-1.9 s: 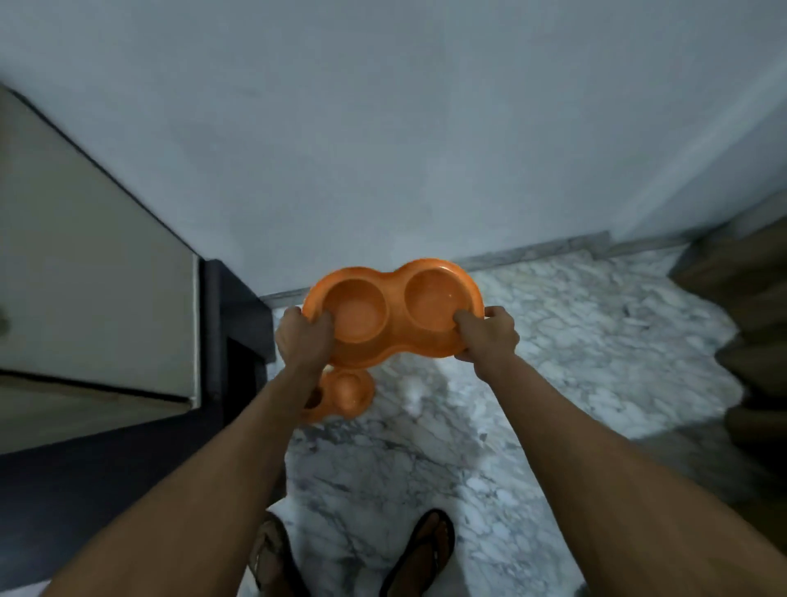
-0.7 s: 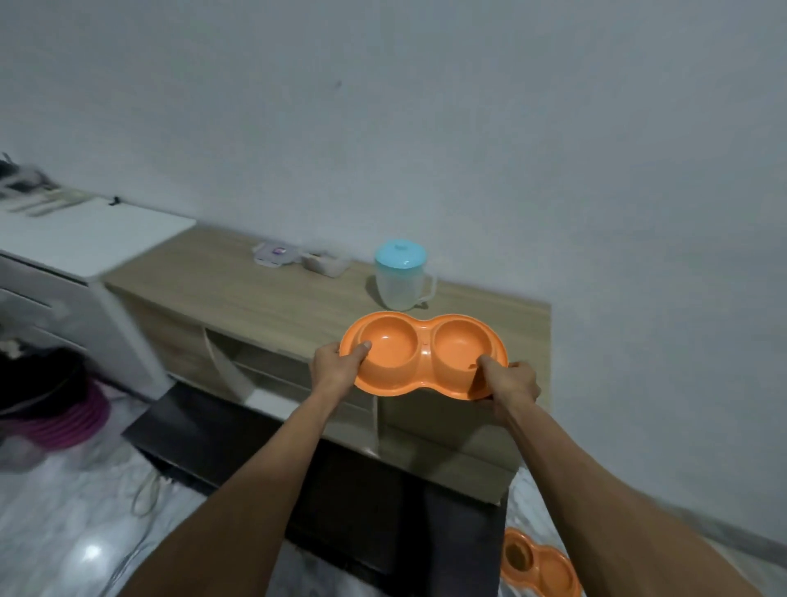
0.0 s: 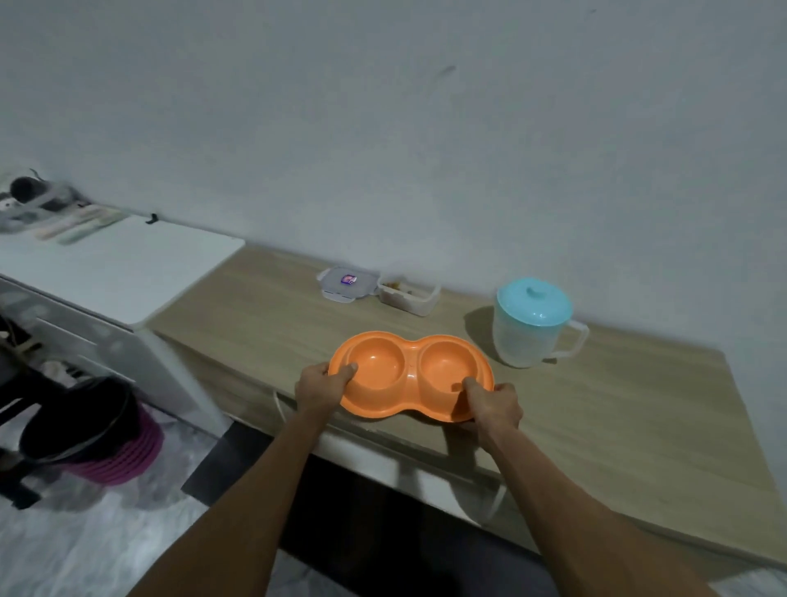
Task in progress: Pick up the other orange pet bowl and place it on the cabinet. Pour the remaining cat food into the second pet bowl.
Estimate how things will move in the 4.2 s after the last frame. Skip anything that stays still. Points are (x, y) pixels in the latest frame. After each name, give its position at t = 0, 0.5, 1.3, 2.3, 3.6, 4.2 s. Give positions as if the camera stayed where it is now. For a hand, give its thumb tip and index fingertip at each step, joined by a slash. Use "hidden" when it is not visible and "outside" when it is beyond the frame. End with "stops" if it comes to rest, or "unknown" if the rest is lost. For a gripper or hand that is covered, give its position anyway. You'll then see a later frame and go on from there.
orange double pet bowl: (411, 375) (384, 346) stops
clear plastic food container: (408, 294) (408, 294) (408, 294) (401, 279) (359, 288) (361, 284)
left hand: (356, 363)/(349, 384) (337, 325)/(333, 338) (340, 320)/(328, 329) (351, 362)/(338, 324) stops
right hand: (464, 377)/(488, 390) (423, 354)/(445, 373) (434, 341)/(458, 364) (417, 285)/(422, 291) (360, 316)/(367, 306) (365, 308)/(376, 298)

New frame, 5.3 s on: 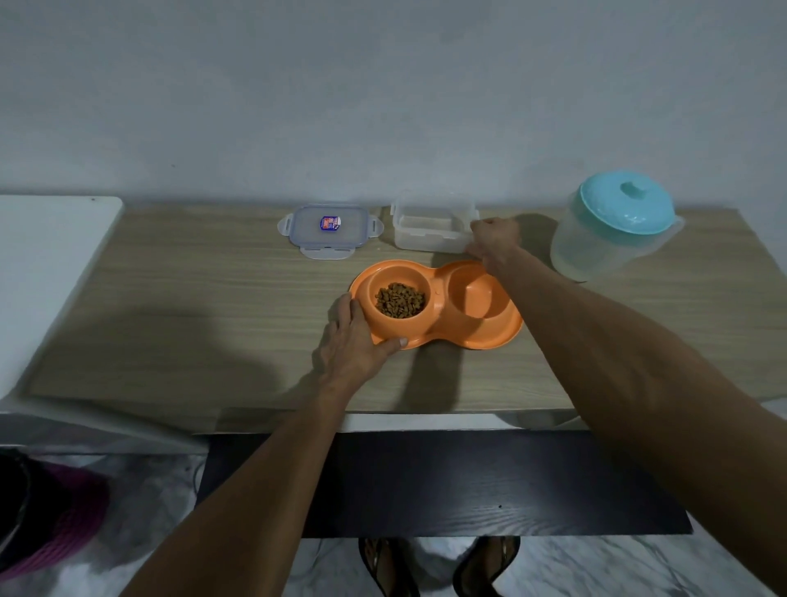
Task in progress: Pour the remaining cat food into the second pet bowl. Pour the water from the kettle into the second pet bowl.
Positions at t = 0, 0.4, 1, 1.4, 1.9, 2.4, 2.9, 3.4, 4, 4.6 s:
water pitcher with blue lid: (611, 225) (611, 225) (611, 225) (612, 226) (607, 250) (584, 262) (572, 266) (573, 265) (574, 264) (575, 257)
left hand: (408, 340)/(359, 293) (444, 327)/(387, 278) (498, 329)/(440, 272) (495, 327)/(440, 274) (492, 330)/(441, 275) (483, 330)/(443, 275) (478, 330)/(442, 273) stops
right hand: (474, 225)/(471, 228) (557, 235)/(544, 250) (708, 208)/(688, 221) (663, 211)/(658, 225) (668, 215)/(673, 237) (630, 212)/(640, 240) (607, 203)/(618, 238) (603, 199)/(612, 236) (603, 193)/(611, 232) (604, 182)/(611, 223)

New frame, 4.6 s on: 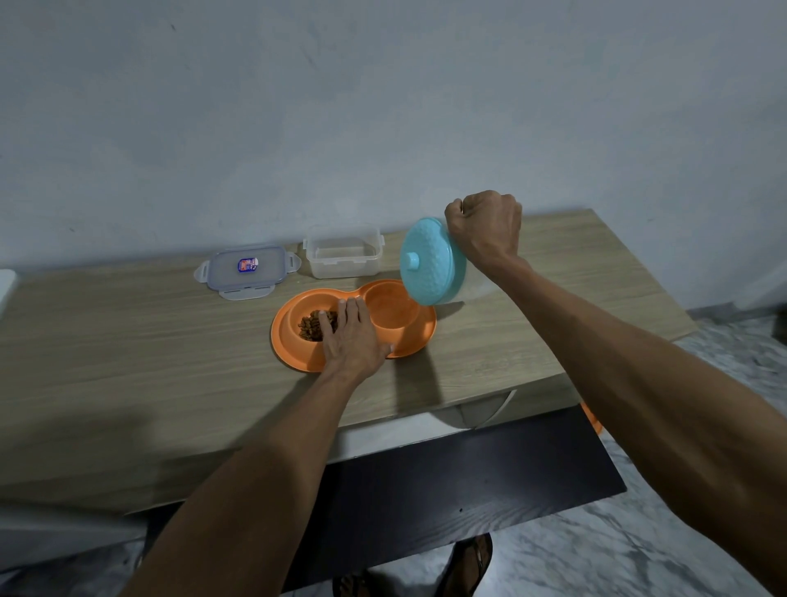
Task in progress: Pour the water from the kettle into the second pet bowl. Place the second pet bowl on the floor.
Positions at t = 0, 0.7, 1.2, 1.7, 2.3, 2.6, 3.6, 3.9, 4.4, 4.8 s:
water pitcher with blue lid: (454, 262) (452, 257) (452, 254) (452, 253) (458, 255) (463, 233) (456, 235) stops
left hand: (394, 343)/(357, 294) (394, 344)/(358, 295) (393, 344)/(359, 294) (392, 343)/(358, 294) (393, 341)/(358, 295) (393, 341)/(358, 294) (394, 344)/(357, 293) (395, 340)/(354, 291) (300, 316)/(260, 334) (303, 326)/(280, 341)
right hand: (464, 200)/(472, 230) (463, 193)/(473, 223) (463, 191)/(473, 221) (464, 193)/(474, 221) (495, 220)/(507, 230) (500, 213)/(515, 219) (494, 214)/(493, 228) (519, 244)/(507, 258) (414, 291)/(437, 305) (410, 312)/(431, 314)

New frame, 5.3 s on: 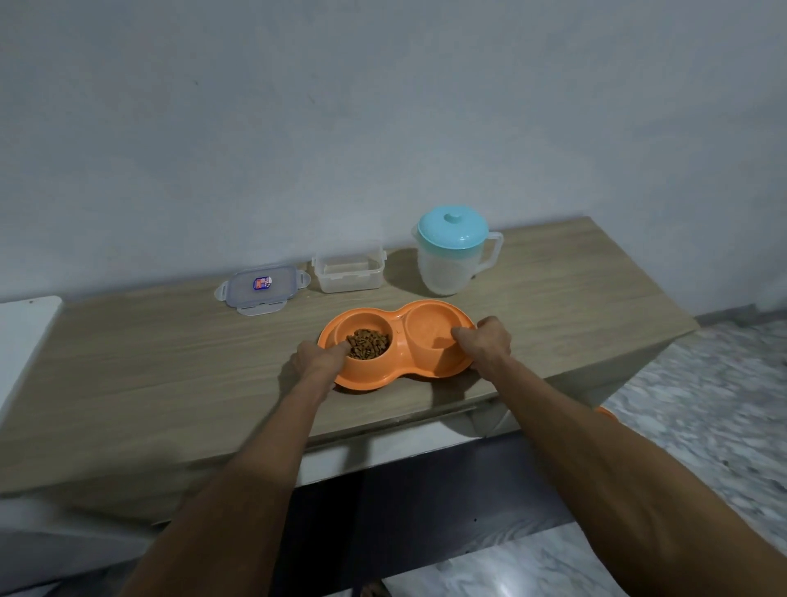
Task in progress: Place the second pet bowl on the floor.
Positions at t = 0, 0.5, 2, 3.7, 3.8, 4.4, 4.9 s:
orange double pet bowl: (398, 343) (529, 358) (754, 350) (618, 426) (619, 426) (617, 433) (617, 433)
left hand: (348, 342)/(331, 353) (504, 358)/(484, 373) (782, 323)/(751, 336) unknown
right hand: (453, 330)/(477, 329) (622, 356)/(640, 357) outside (691, 422)/(695, 418) (690, 422)/(696, 419) (728, 382)/(729, 383) outside/(786, 309)

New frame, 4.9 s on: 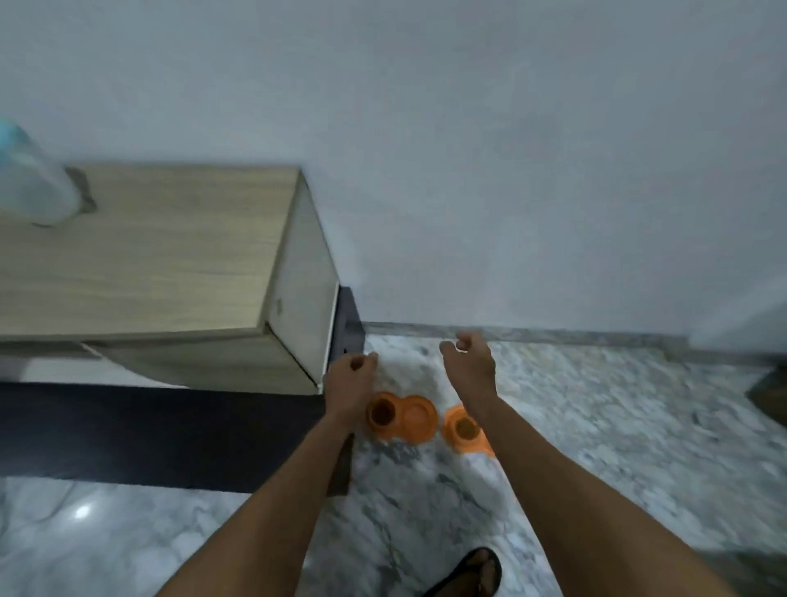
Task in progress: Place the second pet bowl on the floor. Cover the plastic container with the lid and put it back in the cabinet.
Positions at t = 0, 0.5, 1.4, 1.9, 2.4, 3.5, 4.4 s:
left hand: (372, 354)/(370, 381) (51, 342)/(67, 348) outside outside outside outside outside
right hand: (445, 345)/(455, 336) (166, 326)/(179, 320) outside outside outside outside outside

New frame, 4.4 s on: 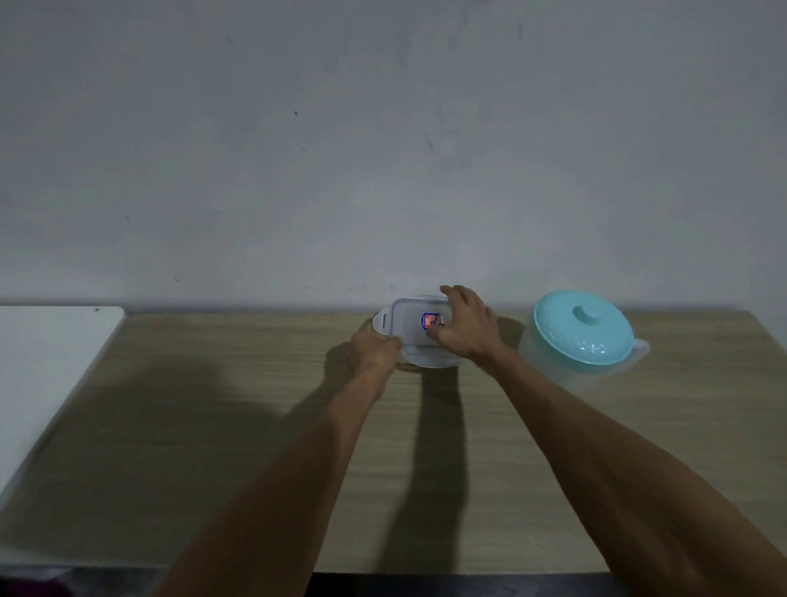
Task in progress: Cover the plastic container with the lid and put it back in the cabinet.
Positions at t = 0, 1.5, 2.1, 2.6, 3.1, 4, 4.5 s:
clear plastic food container: (429, 345) (425, 342) (429, 342) (429, 342) (430, 340) (451, 469) outside
clip-on container lid with sticker: (429, 322) (426, 323) (430, 323) (432, 323) (430, 322) (453, 447) outside
left hand: (402, 342)/(397, 343) (395, 334)/(374, 327) (399, 335)/(379, 320) (399, 334)/(381, 323) (396, 339)/(401, 345) (398, 471)/(408, 483) outside
right hand: (426, 327)/(444, 286) (428, 365)/(422, 291) (429, 368)/(456, 295) (424, 341)/(468, 316) (423, 339)/(466, 320) (445, 488)/(492, 453) outside

